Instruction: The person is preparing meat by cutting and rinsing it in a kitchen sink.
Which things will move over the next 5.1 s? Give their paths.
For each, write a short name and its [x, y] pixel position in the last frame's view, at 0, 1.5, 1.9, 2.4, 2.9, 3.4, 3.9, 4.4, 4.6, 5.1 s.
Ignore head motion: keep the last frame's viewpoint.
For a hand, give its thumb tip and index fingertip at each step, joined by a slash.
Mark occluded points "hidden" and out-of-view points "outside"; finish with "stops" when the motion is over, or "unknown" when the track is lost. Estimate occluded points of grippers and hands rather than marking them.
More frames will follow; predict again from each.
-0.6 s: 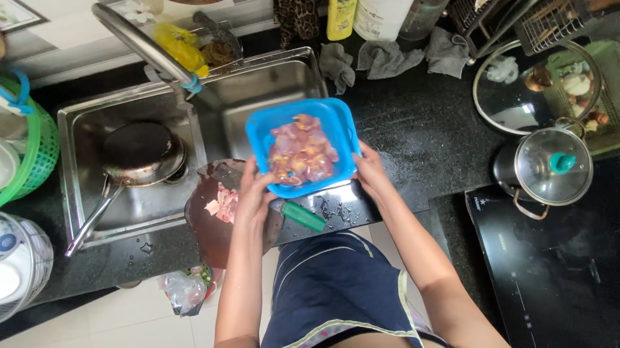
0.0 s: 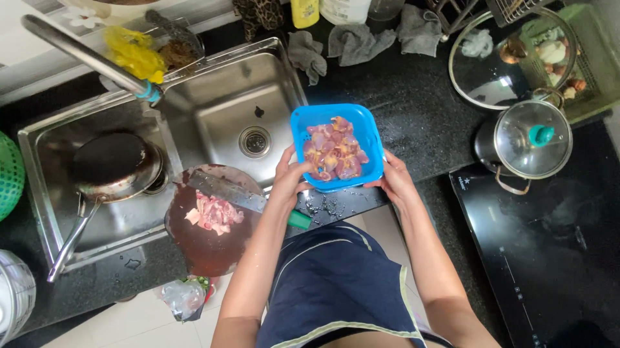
blue plastic basket of meat: [336, 147] [384, 118] stops
round metal sink strainer: [255, 142] [255, 142] [255, 142] [255, 142] [256, 136] [250, 135] [246, 128] [252, 120] [246, 123] [177, 146]
small dark leaf scrap: [259, 112] [259, 112] [259, 112] [249, 134] hidden hidden hidden hidden hidden hidden
left hand: [312, 165]/[300, 143] [288, 197]/[279, 178] [230, 254]/[225, 245] [206, 261]/[207, 254] [208, 259]/[208, 250] [213, 260]/[211, 250] [224, 293]/[221, 284] [236, 327]/[233, 320] [263, 344]/[263, 339] outside
right hand: [375, 156]/[368, 147] [262, 105]/[255, 102] [273, 107]/[272, 107] [261, 129]/[255, 129] [270, 153]/[264, 147] [265, 146]/[264, 144] [260, 137]/[257, 134] [267, 128]/[262, 126] [261, 125]/[256, 123] [204, 144]/[197, 142]

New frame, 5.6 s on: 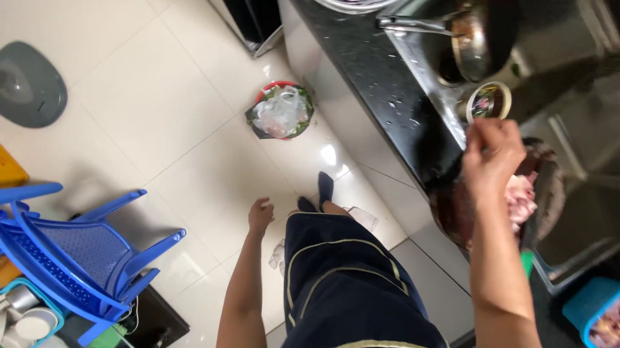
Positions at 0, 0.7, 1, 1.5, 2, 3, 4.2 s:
round metal sink strainer: [487, 102] [296, 97] [290, 104] [273, 107] [279, 121] [278, 119] [317, 111]
clear plastic bag: [280, 112] [271, 98] [265, 94] [260, 85] [253, 71] [250, 63] [283, 77]
left hand: [272, 205]/[270, 197] [291, 122]/[294, 106] [277, 120]/[272, 117] [263, 125]/[264, 125] [258, 122]/[258, 120] [261, 124]/[257, 119] [253, 183]/[255, 175]
right hand: [476, 131]/[473, 124] [301, 113]/[296, 109] [296, 118]/[290, 113] [277, 117]/[273, 113] [287, 115]/[284, 116] [285, 114]/[285, 113] [320, 138]/[316, 122]

